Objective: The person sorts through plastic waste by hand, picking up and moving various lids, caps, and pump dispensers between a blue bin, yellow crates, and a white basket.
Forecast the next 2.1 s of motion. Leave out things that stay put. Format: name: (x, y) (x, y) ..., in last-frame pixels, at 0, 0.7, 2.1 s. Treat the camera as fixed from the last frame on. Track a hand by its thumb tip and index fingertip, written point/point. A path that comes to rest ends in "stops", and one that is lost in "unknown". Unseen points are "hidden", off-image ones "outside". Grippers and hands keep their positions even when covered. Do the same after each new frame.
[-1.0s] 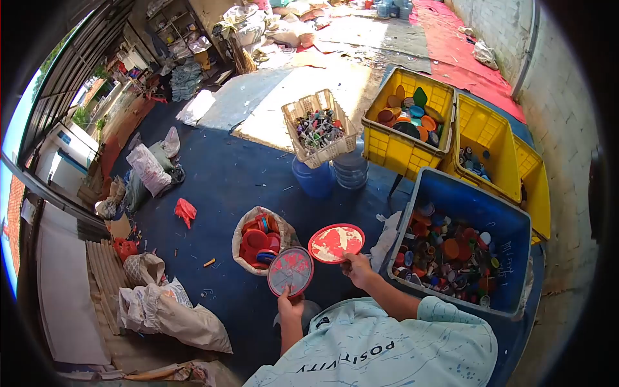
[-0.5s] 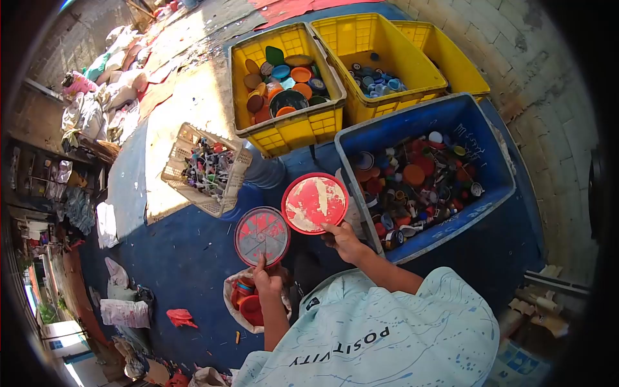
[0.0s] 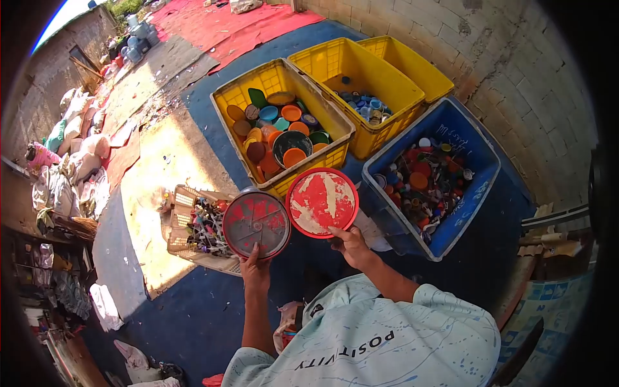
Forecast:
gray and red round lid: (256, 225) (237, 129) (269, 98)
red round lid with cream patches: (322, 202) (281, 102) (292, 81)
left hand: (255, 246)/(249, 240) (244, 157)/(244, 157) (266, 170)/(269, 176)
right hand: (332, 229)/(332, 226) (297, 131)/(297, 132) (313, 151)/(315, 149)

